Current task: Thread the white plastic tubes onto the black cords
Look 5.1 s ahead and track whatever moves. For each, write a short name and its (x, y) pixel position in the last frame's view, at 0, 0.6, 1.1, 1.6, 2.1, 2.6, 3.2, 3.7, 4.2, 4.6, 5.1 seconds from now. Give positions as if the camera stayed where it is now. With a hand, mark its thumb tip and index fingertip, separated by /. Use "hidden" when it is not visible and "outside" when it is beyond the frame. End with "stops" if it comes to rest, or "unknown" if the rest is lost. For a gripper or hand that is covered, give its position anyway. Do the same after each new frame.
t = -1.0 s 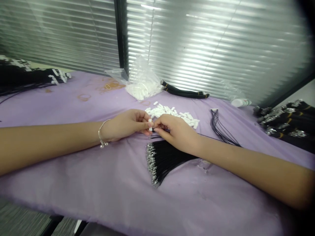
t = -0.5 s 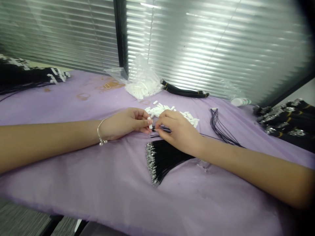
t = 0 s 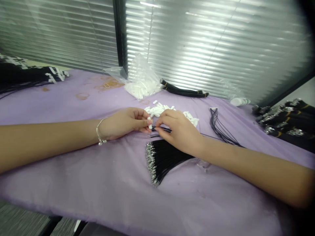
right hand: (159, 128)/(158, 129) (159, 128)/(158, 129) (157, 129)/(157, 130) (158, 132)/(160, 132) (159, 132)/(158, 132) (158, 133)/(157, 135) (157, 133)/(157, 135) (158, 129)/(160, 133) (159, 131)/(158, 134) (160, 132)/(161, 136) (161, 134)/(162, 138)

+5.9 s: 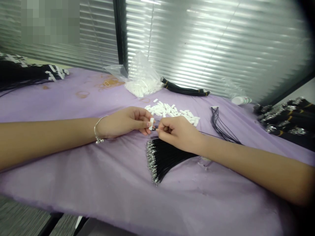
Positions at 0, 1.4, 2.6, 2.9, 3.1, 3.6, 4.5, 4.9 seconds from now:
right hand: (162, 133)/(162, 136) (162, 133)/(163, 136) (158, 129)/(157, 132) (157, 128)/(157, 132) (156, 128)/(157, 133) (156, 129)/(157, 132) (160, 128)/(159, 128) (161, 129)/(160, 126)

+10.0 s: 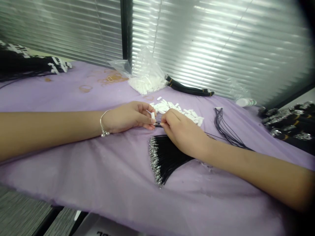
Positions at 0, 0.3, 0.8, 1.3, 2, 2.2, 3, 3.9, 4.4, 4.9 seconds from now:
white plastic tube: (153, 117) (153, 118) (154, 120) (154, 121) (156, 131) (156, 134) (159, 127) (156, 119) (156, 121) (156, 122)
small bunch of black cords: (160, 125) (161, 125) (161, 126) (162, 127) (166, 130) (166, 131) (166, 128) (167, 123) stops
left hand: (157, 122)/(159, 117) (156, 121)/(159, 118) (157, 122)/(159, 119) (158, 124)/(159, 121) (156, 135)/(160, 134) (155, 137)/(159, 137) (158, 132)/(162, 130) (159, 120)/(159, 119) (159, 122)/(160, 120) (159, 123)/(160, 122)
right hand: (165, 124)/(164, 126) (166, 125)/(164, 127) (163, 126)/(165, 128) (161, 126)/(162, 128) (166, 128)/(163, 127) (170, 124)/(162, 125) (165, 126)/(166, 130) (165, 117)/(167, 124) (165, 119)/(166, 125) (165, 120)/(167, 126)

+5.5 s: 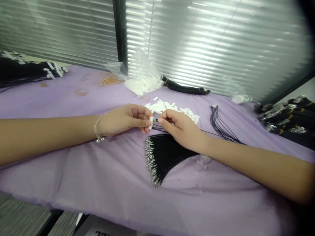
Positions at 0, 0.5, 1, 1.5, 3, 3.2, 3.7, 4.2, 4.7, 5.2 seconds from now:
white plastic tube: (151, 123) (151, 123) (150, 124) (150, 126) (151, 128) (151, 124) (155, 120) (190, 84) (255, 37) (200, 125)
small bunch of black cords: (161, 124) (162, 124) (161, 125) (161, 126) (166, 128) (167, 127) (171, 122) (201, 116) (240, 94) (207, 133)
left hand: (153, 124)/(155, 122) (153, 125)/(154, 123) (154, 127)/(153, 125) (154, 128)/(151, 127) (155, 131)/(159, 125) (154, 127)/(160, 123) (155, 124)/(155, 127) (153, 130)/(155, 130) (152, 125)/(155, 128) (154, 124)/(155, 128)
right hand: (160, 120)/(163, 126) (160, 120)/(162, 127) (159, 121)/(161, 127) (159, 122)/(161, 128) (159, 128)/(161, 132) (165, 131)/(161, 127) (179, 125)/(182, 128) (191, 89)/(190, 100) (266, 29)/(263, 59) unknown

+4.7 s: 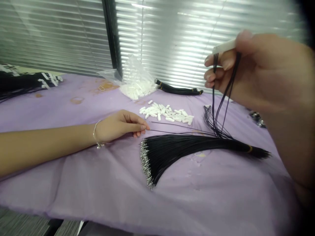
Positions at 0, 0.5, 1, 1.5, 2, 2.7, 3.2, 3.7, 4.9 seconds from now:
white plastic tube: (225, 47) (187, 126) (162, 178) (162, 178) (165, 181) (148, 130) stops
small bunch of black cords: (221, 95) (196, 133) (174, 166) (174, 166) (180, 161) (159, 132) stops
single black cord: (180, 134) (180, 134) (175, 134) (199, 159) (195, 155) hidden hidden hidden hidden
left hand: (147, 129)/(149, 131) (148, 127)/(149, 131) (147, 131)/(153, 125) (148, 135)/(152, 134) (146, 140)/(153, 139) (149, 129)/(148, 140) (149, 134)/(148, 138) (151, 130)/(147, 135) (149, 133)/(151, 132)

